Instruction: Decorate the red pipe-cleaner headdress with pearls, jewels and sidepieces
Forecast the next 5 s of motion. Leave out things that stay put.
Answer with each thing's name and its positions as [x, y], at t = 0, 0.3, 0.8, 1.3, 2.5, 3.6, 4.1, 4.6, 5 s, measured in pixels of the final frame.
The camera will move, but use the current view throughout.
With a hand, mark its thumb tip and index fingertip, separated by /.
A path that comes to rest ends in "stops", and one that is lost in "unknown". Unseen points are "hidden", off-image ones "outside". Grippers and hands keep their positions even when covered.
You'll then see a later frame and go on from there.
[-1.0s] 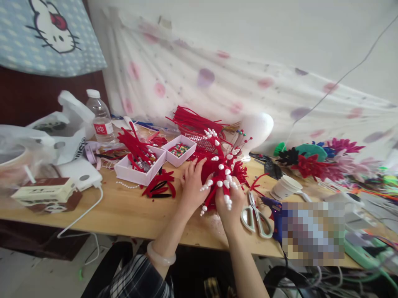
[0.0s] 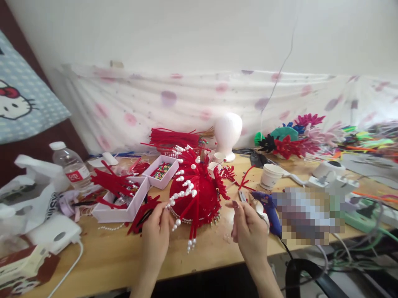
red pipe-cleaner headdress with pearls: [196, 190] [202, 193] [205, 193] [203, 191] [203, 178] [203, 189] [203, 188] [199, 186] [199, 186]
blue hot glue gun: [269, 208] [269, 208] [269, 208] [269, 208] [269, 208] hidden [277, 216] [233, 204] [232, 203]
left hand: [167, 207]/[171, 205] [189, 236]/[181, 248] [201, 239]/[205, 242] [180, 218]/[183, 224] [197, 185]/[194, 190] [190, 210]/[184, 207] [196, 214]/[190, 207] [194, 222]/[196, 213] [195, 225]/[196, 213]
right hand: [236, 203]/[227, 212] [264, 218]/[236, 236] [249, 239]/[247, 225] [265, 240]/[266, 263] [202, 188]/[197, 184] unknown

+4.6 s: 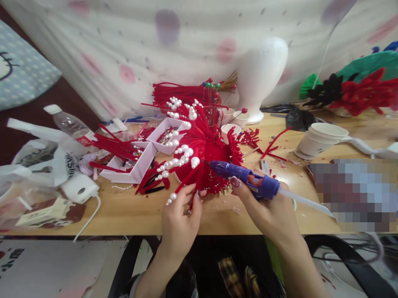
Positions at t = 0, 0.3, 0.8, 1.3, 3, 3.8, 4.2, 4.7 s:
red pipe-cleaner headdress with pearls: [203, 156] [203, 155] [203, 156] [203, 155] [206, 158] [207, 151] [190, 165] [184, 169]
blue hot glue gun: [250, 180] [247, 179] [246, 180] [249, 185] [313, 191] stops
left hand: [196, 195]/[199, 186] [197, 198]/[198, 186] [197, 198]/[200, 186] [197, 198]/[199, 186] [182, 193]/[179, 220] [180, 154]/[182, 173] [192, 141]/[181, 150] [200, 138]/[190, 131]
right hand: [231, 179]/[236, 190] [228, 178]/[234, 188] [228, 179]/[235, 190] [227, 185]/[236, 197] [325, 229]/[322, 221] [205, 178]/[196, 170] [213, 175]/[205, 164] [217, 164]/[221, 161]

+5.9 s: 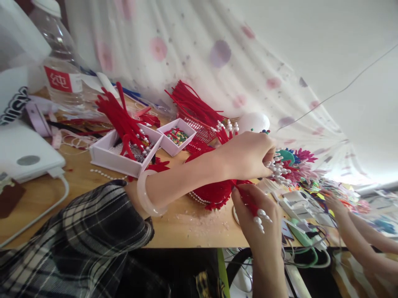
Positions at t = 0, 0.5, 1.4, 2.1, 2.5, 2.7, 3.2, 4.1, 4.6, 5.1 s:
red pipe-cleaner headdress with pearls: [216, 187] [216, 189] [216, 189] [215, 188] [213, 189] [213, 190] [220, 190] [231, 193] [225, 184] [217, 183]
left hand: [264, 170]/[267, 168] [265, 176]/[266, 171] [263, 177]/[272, 169] [256, 180]/[278, 180] [254, 176]/[275, 178] [255, 177]/[273, 179] [260, 177]/[273, 175] [254, 180]/[260, 187] [258, 179]/[254, 182] [255, 174]/[249, 178]
right hand: [234, 189]/[232, 190] [243, 187]/[239, 189] [243, 186]/[243, 193] [245, 187]/[244, 187] [249, 186]/[244, 184] [250, 187]/[244, 187] [253, 188]/[247, 177] [253, 195]/[268, 182] [252, 188]/[254, 182] [245, 183]/[244, 184]

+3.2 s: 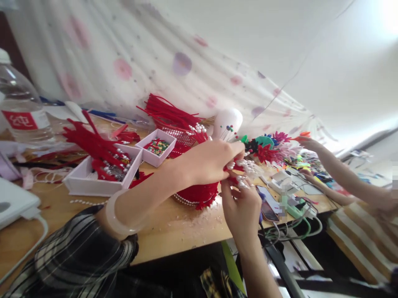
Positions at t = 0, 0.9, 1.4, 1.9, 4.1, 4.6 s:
red pipe-cleaner headdress with pearls: [199, 189] [207, 189] [202, 183] [196, 183] [202, 178] [207, 175]
left hand: [227, 169]/[238, 164] [225, 173]/[231, 178] [228, 171]/[226, 174] [224, 168]/[220, 172] [200, 168]/[199, 171] [201, 189]/[199, 191]
right hand: [227, 180]/[221, 171] [228, 186]/[236, 172] [226, 180]/[227, 175] [221, 177]/[221, 178] [222, 177]/[222, 187] [224, 175]/[222, 183]

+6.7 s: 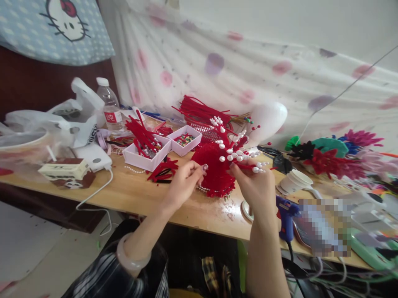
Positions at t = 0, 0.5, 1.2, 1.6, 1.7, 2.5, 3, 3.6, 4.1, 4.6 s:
left hand: [213, 166]/[204, 175] [224, 172]/[223, 177] [100, 119]/[89, 112] [155, 142]/[146, 146] [162, 145]/[155, 149] [159, 150]/[154, 142] [176, 117]/[174, 114] [199, 146]/[199, 148] [209, 176]/[215, 160] [214, 178]/[220, 162]

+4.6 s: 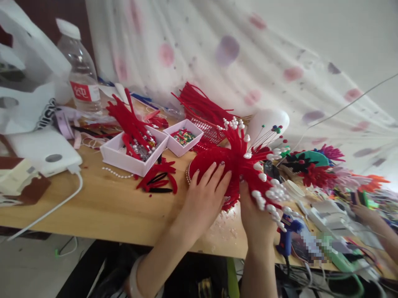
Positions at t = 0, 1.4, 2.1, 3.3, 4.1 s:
red pipe-cleaner headdress with pearls: [227, 168] [237, 171] [233, 172] stops
left hand: [223, 192]/[231, 173] [234, 172]/[235, 163] [238, 181]/[236, 164] [238, 183]/[236, 165] [239, 188]/[238, 163]
right hand: [243, 183]/[239, 182] [246, 178]/[247, 177] [247, 181]/[251, 181] [246, 180]/[252, 181] unknown

